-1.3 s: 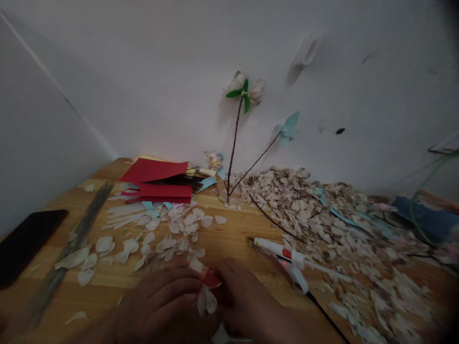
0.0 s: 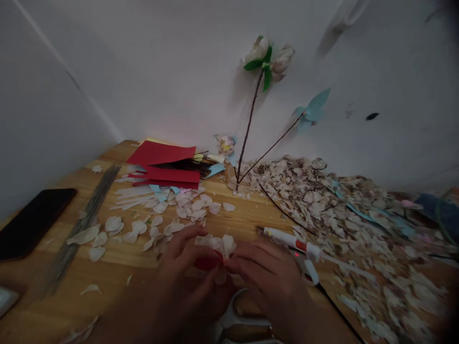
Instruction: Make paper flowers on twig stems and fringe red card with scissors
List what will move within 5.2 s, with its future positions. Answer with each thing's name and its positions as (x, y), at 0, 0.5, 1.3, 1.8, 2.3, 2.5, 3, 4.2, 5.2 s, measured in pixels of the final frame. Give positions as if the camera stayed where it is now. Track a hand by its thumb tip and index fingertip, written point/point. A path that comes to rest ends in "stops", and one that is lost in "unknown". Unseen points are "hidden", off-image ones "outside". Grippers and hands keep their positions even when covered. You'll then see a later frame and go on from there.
pale paper flower with orange centre: (219, 255) (219, 253) (221, 251) (221, 252) (222, 251) (222, 249) (221, 249) (219, 244) (227, 241)
left hand: (211, 265)/(217, 261) (211, 266)/(219, 260) (211, 267)/(220, 258) (211, 264)/(219, 257) (212, 260)/(219, 258) (211, 258)/(221, 258) (210, 255)/(219, 258) (208, 258)/(220, 253) (189, 259)/(204, 244)
right hand: (236, 264)/(227, 267) (237, 271)/(224, 266) (238, 269)/(225, 266) (238, 266)/(224, 263) (237, 270)/(223, 265) (235, 271)/(222, 267) (235, 270)/(222, 267) (237, 260)/(222, 261) (243, 240)/(233, 239)

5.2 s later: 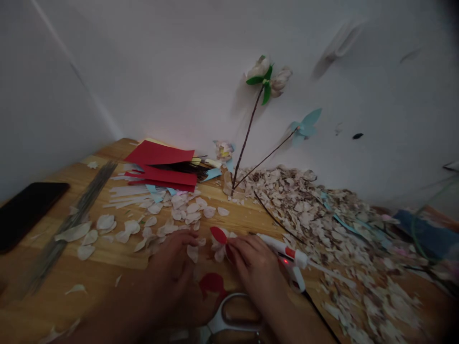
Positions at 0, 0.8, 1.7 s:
pale paper flower with orange centre: (221, 245) (237, 258) (218, 233)
left hand: (182, 261)/(198, 247) (209, 284)/(213, 276) (215, 272)/(209, 252)
right hand: (236, 245)/(227, 243) (251, 247)/(239, 240) (217, 266)/(219, 247)

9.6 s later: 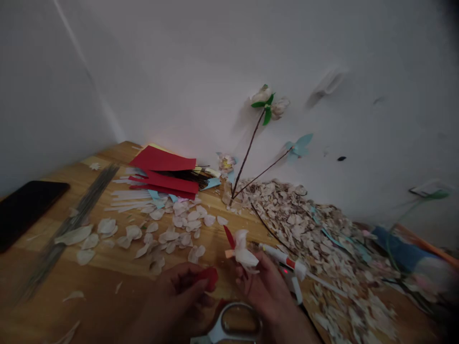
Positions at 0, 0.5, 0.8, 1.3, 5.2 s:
pale paper flower with orange centre: (242, 252) (237, 261) (228, 271) (221, 277) (225, 308)
red paper leaf: (207, 278) (208, 279) (207, 278) (206, 278) (186, 330)
left hand: (213, 276)/(208, 279) (217, 278)/(211, 279) (216, 278)/(213, 281) (211, 279)/(215, 283) (216, 331)/(222, 296)
right hand: (247, 253)/(239, 249) (243, 264)/(238, 255) (240, 272)/(236, 251) (234, 276)/(231, 256) (219, 314)/(218, 296)

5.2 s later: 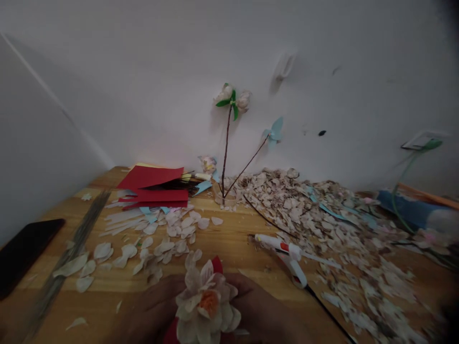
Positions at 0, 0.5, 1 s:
pale paper flower with orange centre: (207, 304) (207, 264) (193, 249)
red paper leaf: (171, 333) (184, 277) (187, 255)
left hand: (203, 328)/(205, 293) (199, 282)/(202, 280) (198, 265)/(194, 264)
right hand: (206, 311)/(205, 295) (211, 292)/(202, 284) (209, 271)/(226, 294)

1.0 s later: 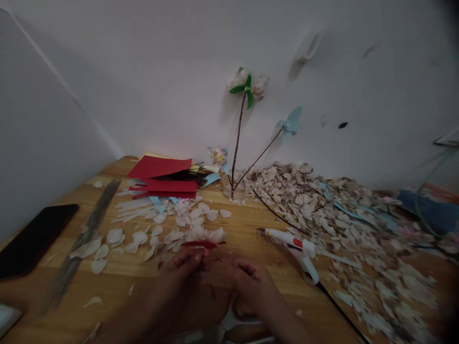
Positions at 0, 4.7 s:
pale paper flower with orange centre: (203, 239) (210, 283)
red paper leaf: (197, 245) (237, 283)
left hand: (209, 255)/(205, 254) (212, 267)/(221, 265)
right hand: (220, 262)/(237, 285) (228, 279)/(221, 288)

